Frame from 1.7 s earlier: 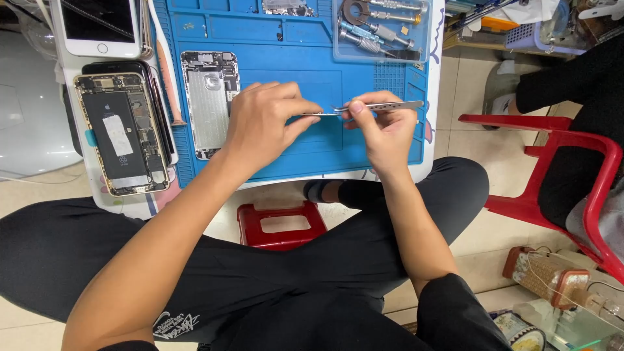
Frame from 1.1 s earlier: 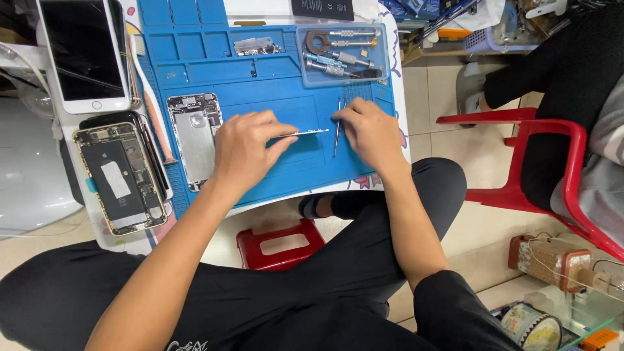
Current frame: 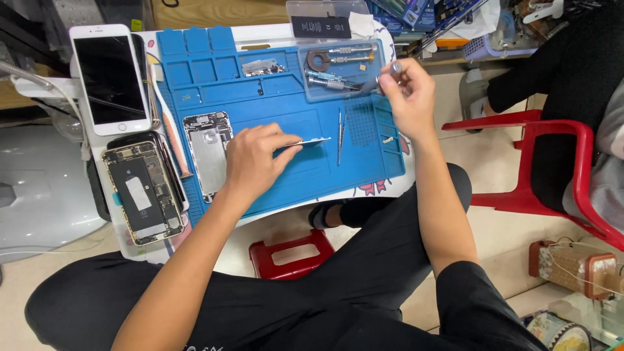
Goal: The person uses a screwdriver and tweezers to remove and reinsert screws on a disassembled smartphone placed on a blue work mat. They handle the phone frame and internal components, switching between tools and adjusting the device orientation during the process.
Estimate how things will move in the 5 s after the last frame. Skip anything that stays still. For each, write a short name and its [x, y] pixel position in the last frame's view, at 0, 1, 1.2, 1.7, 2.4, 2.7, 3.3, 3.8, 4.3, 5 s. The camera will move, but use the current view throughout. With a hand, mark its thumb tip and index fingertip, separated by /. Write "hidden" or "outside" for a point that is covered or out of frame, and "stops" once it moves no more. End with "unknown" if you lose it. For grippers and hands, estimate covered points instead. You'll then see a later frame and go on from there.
gray precision screwdriver: [378, 81] [333, 106] [350, 101] [360, 102] [337, 117] [336, 118] [333, 119] [319, 125] stops
right hand: [384, 75]/[385, 77] [326, 120]/[327, 102] [337, 113]/[361, 76] [344, 111]/[389, 73] [318, 130]/[362, 89] [318, 131]/[360, 91] [316, 131]/[357, 92] [305, 133]/[335, 101] stops

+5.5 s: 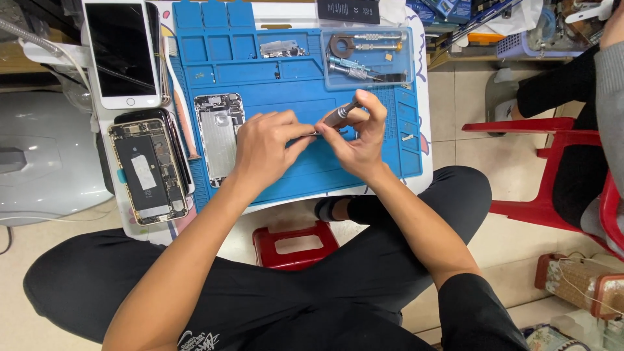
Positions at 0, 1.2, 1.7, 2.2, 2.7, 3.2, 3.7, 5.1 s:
gray precision screwdriver: [336, 116] [332, 117] [329, 120] [323, 127] [322, 125] [326, 126] [326, 125] [335, 114]
right hand: [319, 124]/[357, 92] [314, 125]/[350, 92] [334, 116]/[342, 100] [317, 121]/[322, 119] [317, 123]/[319, 114] [318, 124]/[326, 120] [324, 122]/[328, 118] [322, 125]/[341, 93]

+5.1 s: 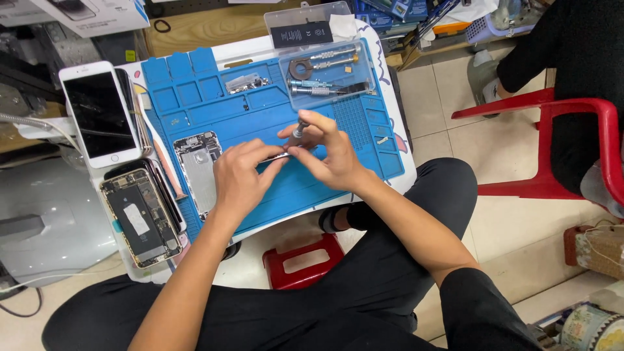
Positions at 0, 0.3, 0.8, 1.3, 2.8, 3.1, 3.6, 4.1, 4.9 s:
gray precision screwdriver: [296, 135] [327, 105] [331, 119] [324, 123] [326, 120] [357, 71] [335, 73] [331, 70] hidden
thin white-edged phone screen panel: [278, 157] [287, 157] [284, 162] [284, 160] [293, 162] stops
left hand: [282, 158]/[284, 154] [281, 159]/[287, 157] [278, 167]/[283, 163] [281, 164]/[281, 157] [300, 180]/[304, 157] [300, 177]/[304, 156] [292, 167]/[303, 157] [293, 171]/[301, 156] [294, 170]/[301, 152]
right hand: [288, 147]/[296, 115] [320, 111]/[325, 88] [317, 122]/[317, 97] [314, 126]/[315, 95] [330, 118]/[327, 115] [366, 73]/[360, 70] [337, 73]/[339, 68] [339, 77]/[341, 59] [304, 103]/[309, 84]

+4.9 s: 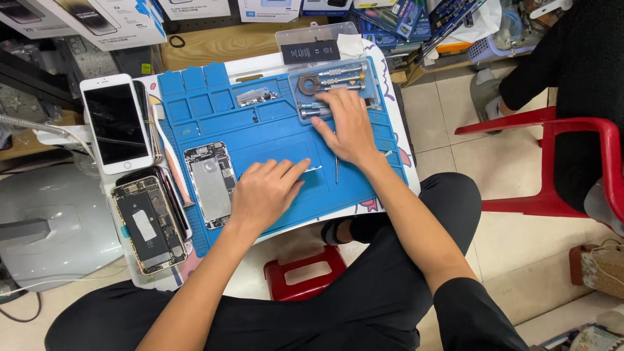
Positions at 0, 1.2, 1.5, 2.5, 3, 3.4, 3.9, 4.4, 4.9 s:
metal tweezers: [336, 164] [355, 163] [354, 153] [367, 146] [383, 141] [372, 154] [378, 143] [364, 148] [377, 145]
right hand: [311, 117]/[316, 99] [347, 155]/[339, 156] [353, 153]/[344, 145] [346, 143]/[344, 138] [356, 135]/[352, 134] [344, 156]/[343, 154] [349, 143]/[352, 137] [341, 150]/[340, 145] [350, 143]/[347, 136]

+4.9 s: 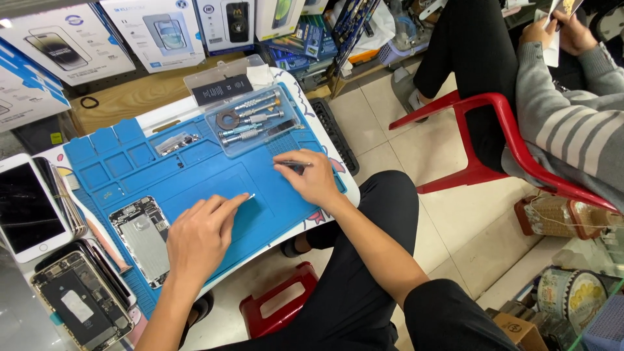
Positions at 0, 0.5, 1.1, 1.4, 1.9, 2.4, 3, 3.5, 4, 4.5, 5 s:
metal tweezers: [293, 164] [282, 173] [285, 163] [285, 163] [331, 129] [330, 132] [327, 134] stops
right hand: [277, 165]/[273, 159] [268, 179]/[264, 173] [271, 168]/[270, 165] [269, 170]/[271, 167] [315, 132]/[310, 131] [314, 137]/[314, 134] [311, 138]/[312, 135] stops

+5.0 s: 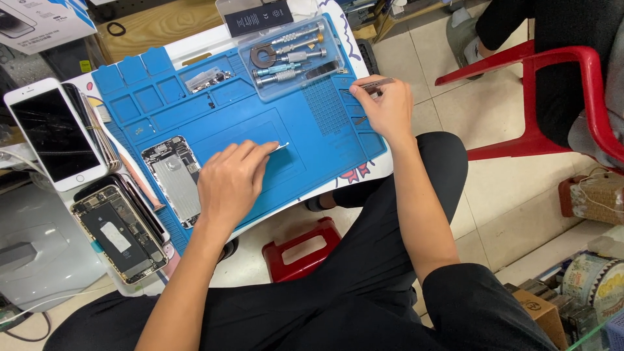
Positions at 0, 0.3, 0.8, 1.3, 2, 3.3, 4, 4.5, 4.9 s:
metal tweezers: [372, 85] [371, 84] [372, 84] [375, 84] [376, 83] [306, 129] [330, 126] [311, 127] [309, 123]
left hand: [266, 155]/[274, 152] [266, 156]/[272, 152] [266, 156]/[273, 153] [266, 155]/[274, 152] [272, 159]/[273, 143] [262, 147]/[271, 147] stops
right hand: [355, 88]/[353, 85] [353, 87]/[351, 84] [354, 87]/[353, 84] [356, 87]/[354, 84] [356, 87]/[353, 83] [281, 140]/[279, 139] [305, 139]/[305, 131] [292, 137]/[288, 137] [293, 130]/[289, 133]

